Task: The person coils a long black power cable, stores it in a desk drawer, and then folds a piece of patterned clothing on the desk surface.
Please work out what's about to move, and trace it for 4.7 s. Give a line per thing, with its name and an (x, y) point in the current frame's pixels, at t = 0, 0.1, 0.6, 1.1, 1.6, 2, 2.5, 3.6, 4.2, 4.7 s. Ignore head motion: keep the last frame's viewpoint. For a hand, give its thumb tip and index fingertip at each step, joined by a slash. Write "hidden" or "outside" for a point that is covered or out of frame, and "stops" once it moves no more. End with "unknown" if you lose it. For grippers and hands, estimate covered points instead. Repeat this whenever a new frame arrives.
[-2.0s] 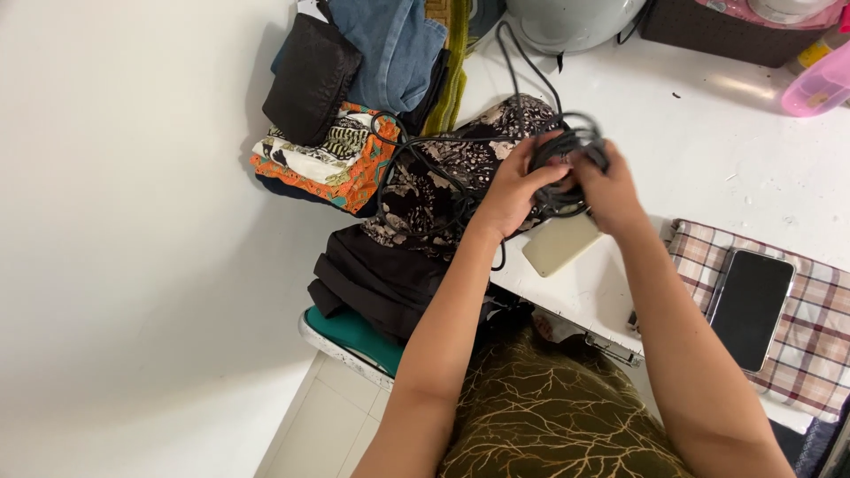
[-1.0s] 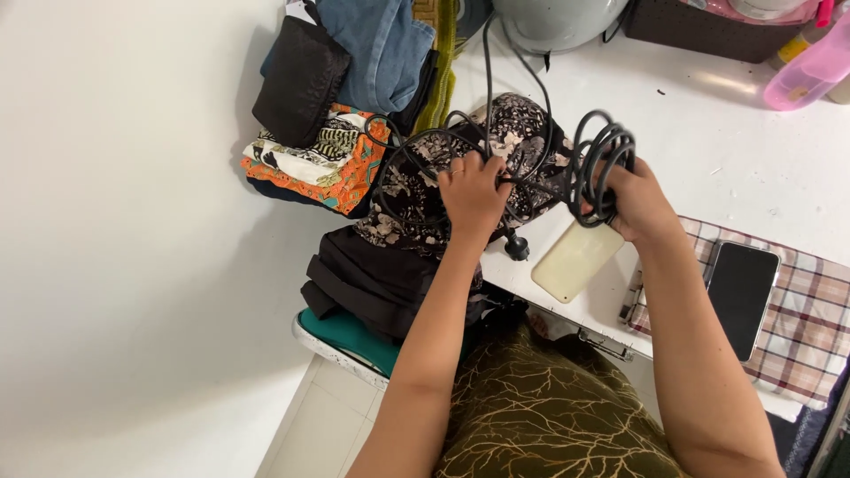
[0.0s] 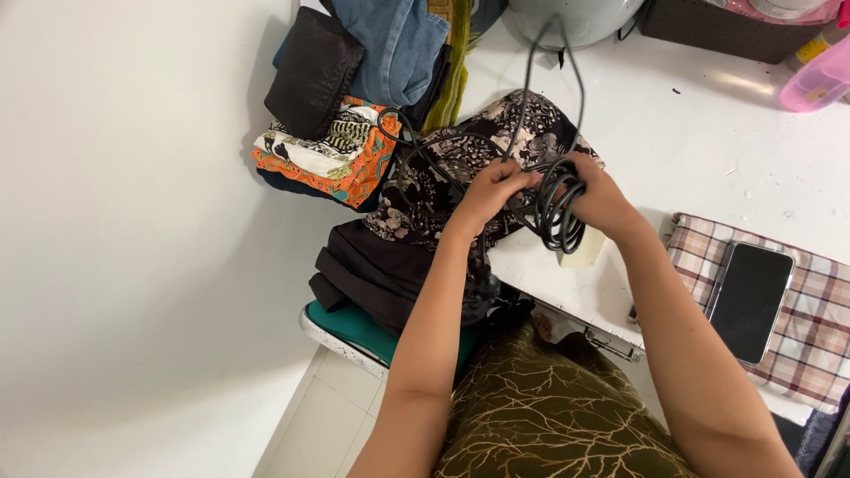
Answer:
black extension cable with cream socket: (558, 202) (558, 203) (541, 201) (539, 189) (540, 209) (559, 197) (582, 173) (587, 194) (579, 189) (568, 189)
left hand: (531, 171)/(516, 192) (534, 160)/(536, 172) (517, 152)/(525, 166) (537, 187)/(489, 136) (538, 199)/(529, 160) (562, 177)/(555, 130) (511, 152)/(530, 149) (599, 242)/(590, 217) (565, 224)/(575, 225) (536, 207)/(550, 205)
right hand: (549, 189)/(555, 159) (535, 186)/(540, 153) (546, 176)/(558, 168) (536, 190)/(565, 162) (535, 219)/(572, 147) (551, 209)/(551, 163) (581, 160)/(599, 149) (586, 187)/(599, 180) (577, 178)/(595, 177) (563, 180)/(580, 173)

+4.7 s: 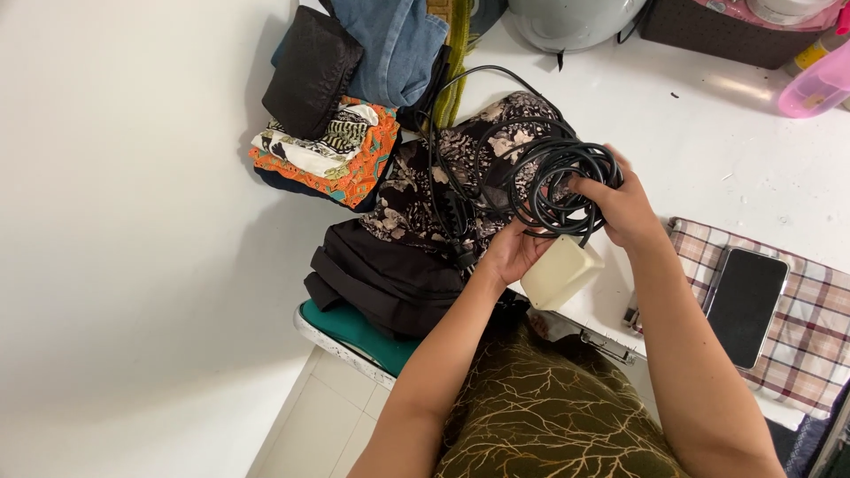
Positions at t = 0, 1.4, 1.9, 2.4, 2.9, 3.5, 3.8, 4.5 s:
black extension cable with cream socket: (563, 190) (584, 171) (570, 192) (603, 150) (570, 167) (564, 173) (553, 167) (497, 230)
left hand: (532, 208)/(545, 206) (467, 131)/(488, 159) (387, 98)/(411, 114) (434, 157)/(448, 164) (528, 223)/(525, 165) (556, 181)/(550, 183) (541, 173)/(525, 186) (490, 258)/(471, 263)
right hand: (557, 182)/(575, 174) (587, 169)/(602, 158) (571, 191)/(583, 176) (619, 147)/(636, 140) (580, 165)/(593, 159) (559, 181)/(569, 167) (601, 176)/(570, 172) (574, 188)/(593, 215)

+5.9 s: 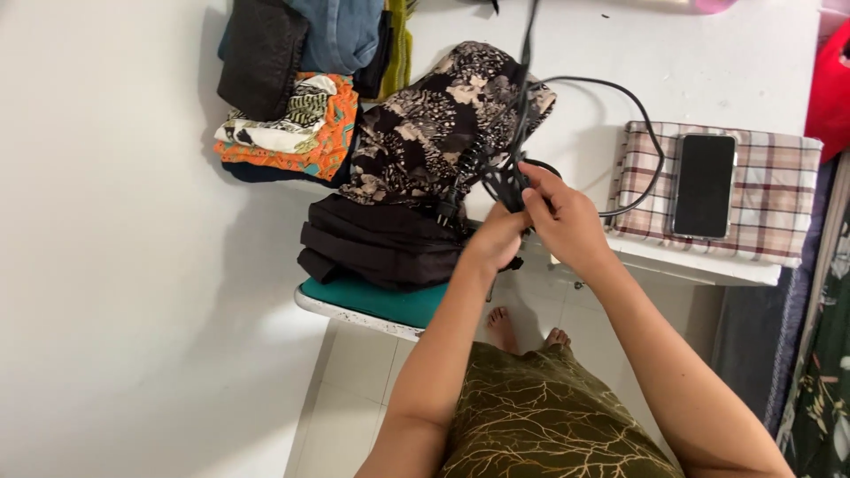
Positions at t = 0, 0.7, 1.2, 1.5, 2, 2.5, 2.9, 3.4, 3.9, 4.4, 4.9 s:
black extension cable with cream socket: (515, 179) (511, 170) (499, 162) (495, 159) (464, 129) (474, 150) (483, 140) (488, 141) (472, 130) (480, 130) (471, 169)
left hand: (555, 204)/(551, 179) (496, 166)/(483, 177) (490, 161)/(472, 163) (483, 171)/(466, 162) (454, 149)/(434, 140) (479, 159)/(485, 146) (515, 162)/(507, 159) (512, 159)/(510, 147) (469, 136)/(461, 160) (451, 122)/(436, 140) (448, 190)/(438, 191)
right hand: (531, 195)/(522, 167) (529, 221)/(535, 215) (531, 215)/(528, 217) (540, 202)/(542, 205) (522, 228)/(530, 192) (562, 115)/(552, 140) (523, 105)/(528, 113) (549, 119)/(543, 114) (534, 127)/(542, 128) (499, 215)/(513, 228) (570, 170)/(571, 161)

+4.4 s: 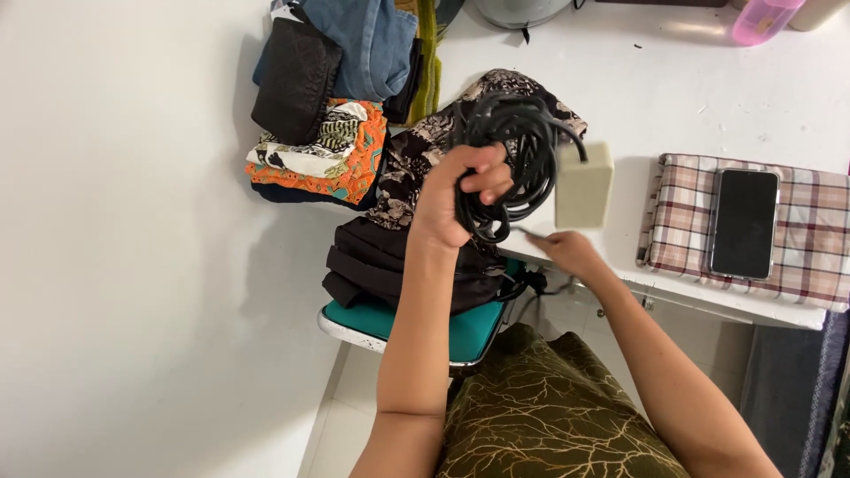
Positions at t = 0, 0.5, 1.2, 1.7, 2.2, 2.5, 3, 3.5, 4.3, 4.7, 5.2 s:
black extension cable with cream socket: (511, 157) (503, 196) (557, 222) (587, 231) (642, 266) (669, 302) (678, 335) (612, 307) (550, 406) (562, 393) (568, 392)
left hand: (489, 153)/(474, 170) (485, 221)/(475, 223) (560, 255)/(543, 242) (607, 217)/(604, 242) (673, 252)/(660, 254) (730, 305)/(697, 299) (766, 356)/(733, 371) (643, 307)/(636, 306) outside (609, 402)/(587, 423) (567, 325)/(580, 351)
right hand: (525, 239)/(538, 252) (602, 198)/(603, 189) (613, 185)/(605, 183) (629, 238)/(657, 213) (665, 316)/(660, 346) (662, 353)/(674, 367) (714, 355)/(703, 351) (666, 356)/(657, 348) (609, 324)/(625, 352) (628, 359)/(619, 365) (601, 477)/outside

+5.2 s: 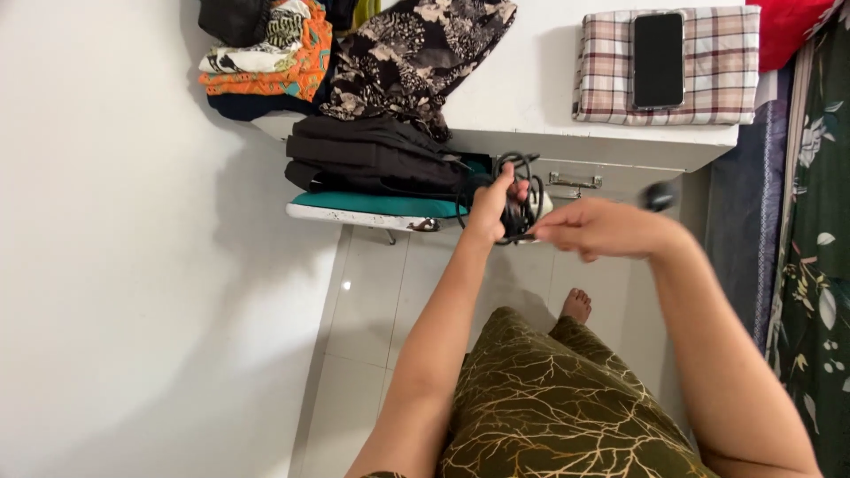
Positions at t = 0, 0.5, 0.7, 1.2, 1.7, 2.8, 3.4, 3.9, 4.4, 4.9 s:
black extension cable with cream socket: (511, 202) (526, 202) (524, 198) (527, 182) (519, 185) (549, 247) (542, 220) (531, 227) (532, 223) (536, 203)
left hand: (511, 163)/(525, 187) (547, 198)/(534, 238) (557, 196)/(542, 232) (523, 146)/(531, 147) (506, 153)/(506, 164) (574, 252)/(585, 258) (566, 213)/(563, 207) (542, 222)/(544, 219) (573, 205)/(561, 212) (576, 219)/(559, 217)
right hand: (537, 236)/(563, 256) (670, 83)/(637, 88) (600, 121)/(567, 128) (550, 251)/(532, 248) (562, 233)/(562, 249) (607, 210)/(626, 199) (570, 202)/(575, 173) (558, 214)/(562, 182) (570, 241)/(579, 190) (571, 210)/(563, 188)

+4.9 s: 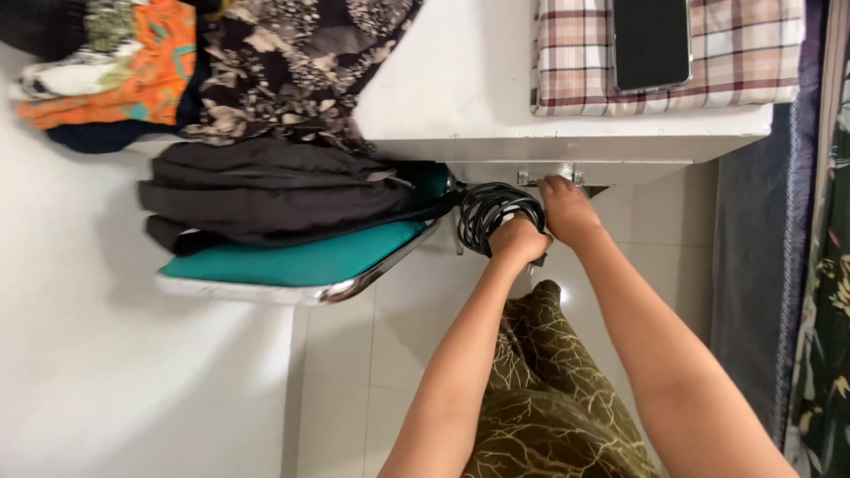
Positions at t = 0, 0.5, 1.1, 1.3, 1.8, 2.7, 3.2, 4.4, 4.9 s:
black extension cable with cream socket: (497, 219) (487, 235) (549, 260) (574, 226) (612, 202) (588, 195) (612, 197) (627, 196) (618, 195)
white desk drawer: (555, 174) (570, 179) (570, 208) stops
left hand: (549, 240)/(529, 233) (538, 260)/(516, 245) (597, 335)/(582, 298) (653, 275)/(632, 243) (682, 222)/(646, 224) (661, 210)/(624, 218) (692, 243)/(675, 214) (603, 214)/(630, 177) (596, 201)/(638, 169)
right hand: (550, 209)/(539, 182) (542, 219)/(543, 204) (577, 284)/(575, 293) (633, 276)/(619, 268) (666, 211)/(665, 216) (648, 220)/(645, 184) (638, 198)/(636, 193) (619, 215)/(620, 182) (623, 199)/(634, 172)

